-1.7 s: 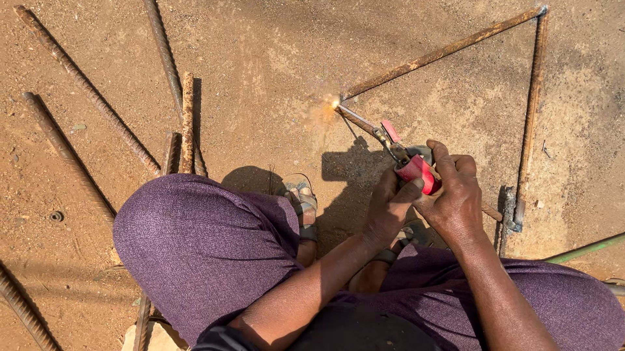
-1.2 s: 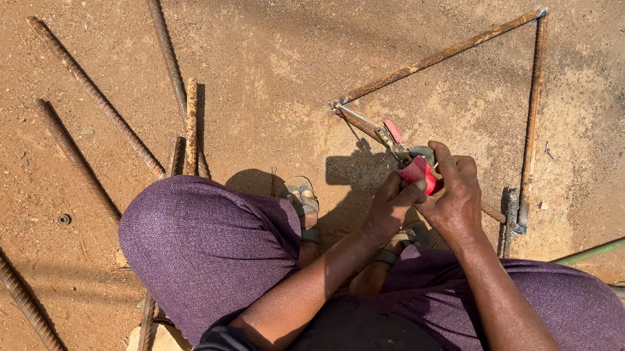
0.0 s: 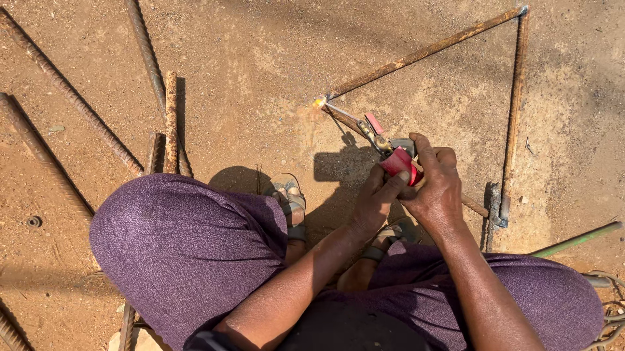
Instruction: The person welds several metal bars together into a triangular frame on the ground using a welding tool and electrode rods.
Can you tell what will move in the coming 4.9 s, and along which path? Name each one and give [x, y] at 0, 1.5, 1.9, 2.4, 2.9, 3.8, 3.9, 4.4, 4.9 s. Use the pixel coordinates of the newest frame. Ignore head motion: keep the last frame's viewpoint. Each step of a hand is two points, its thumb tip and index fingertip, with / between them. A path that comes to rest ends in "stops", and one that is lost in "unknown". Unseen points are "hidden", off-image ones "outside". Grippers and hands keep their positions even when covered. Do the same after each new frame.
red welding electrode holder with rod: [396, 161] [391, 162] [388, 160] [389, 160] [384, 159] [380, 157] [381, 156] [386, 153] [380, 153]
left hand: [402, 174]/[404, 166] [401, 179]/[394, 178] [400, 177]/[394, 172] [401, 178]/[395, 175] [395, 175]/[393, 169] [389, 173]/[386, 169] [390, 172]/[388, 167] [388, 172]/[389, 160] [384, 166]/[385, 166]
right hand: [395, 184]/[415, 136] [390, 182]/[407, 137] [385, 180]/[406, 135] [387, 181]/[406, 137] [384, 183]/[400, 135] [382, 171]/[395, 129] [382, 173]/[396, 127] [378, 171]/[403, 127] [379, 167]/[395, 124]

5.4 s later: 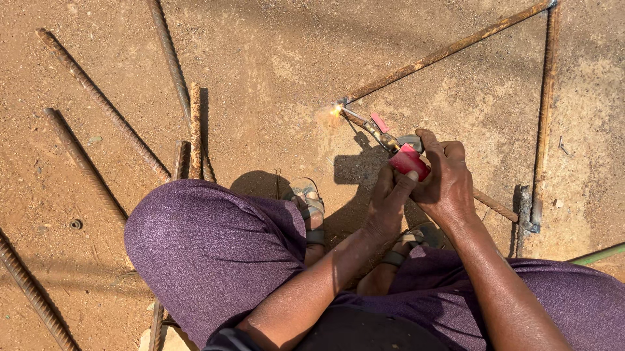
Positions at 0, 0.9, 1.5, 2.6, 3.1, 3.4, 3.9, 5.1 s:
left hand: [412, 173]/[411, 174] [407, 171]/[415, 166] [406, 169]/[415, 166] [398, 167]/[408, 159] [398, 164]/[408, 159] [398, 164]/[408, 158] [403, 165]/[411, 161] [398, 161]/[410, 157]

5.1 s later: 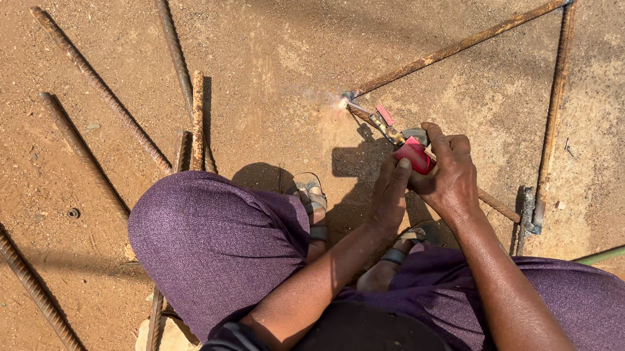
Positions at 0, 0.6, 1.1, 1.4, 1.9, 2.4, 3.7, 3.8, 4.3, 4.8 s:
right hand: [407, 171]/[430, 123] [406, 169]/[427, 122] [404, 166]/[433, 121] [408, 169]/[432, 123] [409, 171]/[429, 124] [406, 173]/[430, 123] [399, 169]/[425, 122] stops

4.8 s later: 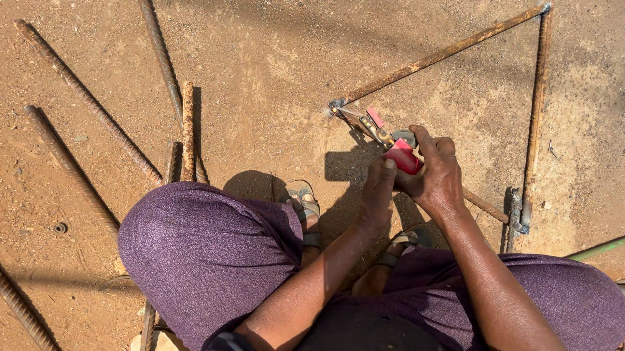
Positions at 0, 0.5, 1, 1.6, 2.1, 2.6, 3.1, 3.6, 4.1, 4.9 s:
left hand: [385, 164]/[399, 163] [386, 163]/[399, 157] [378, 162]/[389, 158] [380, 159]/[388, 148] stops

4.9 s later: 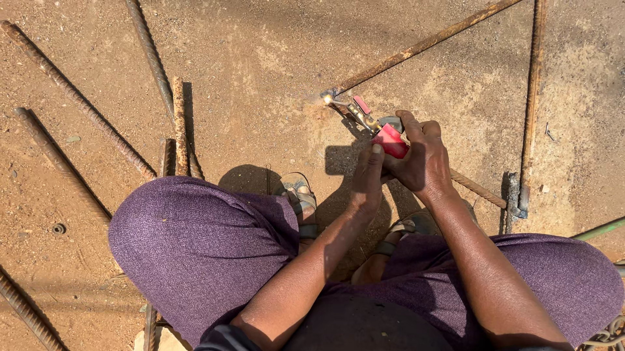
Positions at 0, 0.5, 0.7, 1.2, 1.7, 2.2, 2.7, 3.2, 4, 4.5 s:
left hand: [373, 148]/[382, 139] [366, 147]/[381, 148] [366, 146]/[381, 147] [367, 145]/[385, 147] [369, 146]/[386, 149] [367, 145]/[389, 153] [367, 145]/[388, 152] [367, 144]/[382, 147] stops

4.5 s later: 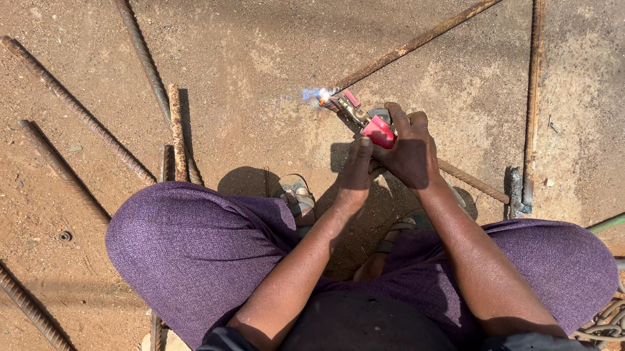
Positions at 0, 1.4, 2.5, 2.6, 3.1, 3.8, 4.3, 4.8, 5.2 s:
red welding electrode holder with rod: [376, 130] [382, 128] [390, 134] [380, 130] [372, 136] stops
left hand: [363, 141]/[377, 143] [362, 145]/[377, 142] [365, 146]/[368, 140] stops
right hand: [367, 144]/[392, 104] [369, 145]/[398, 104] [379, 134]/[386, 123] [366, 145]/[393, 113] [362, 149]/[385, 120] [365, 143]/[387, 115] stops

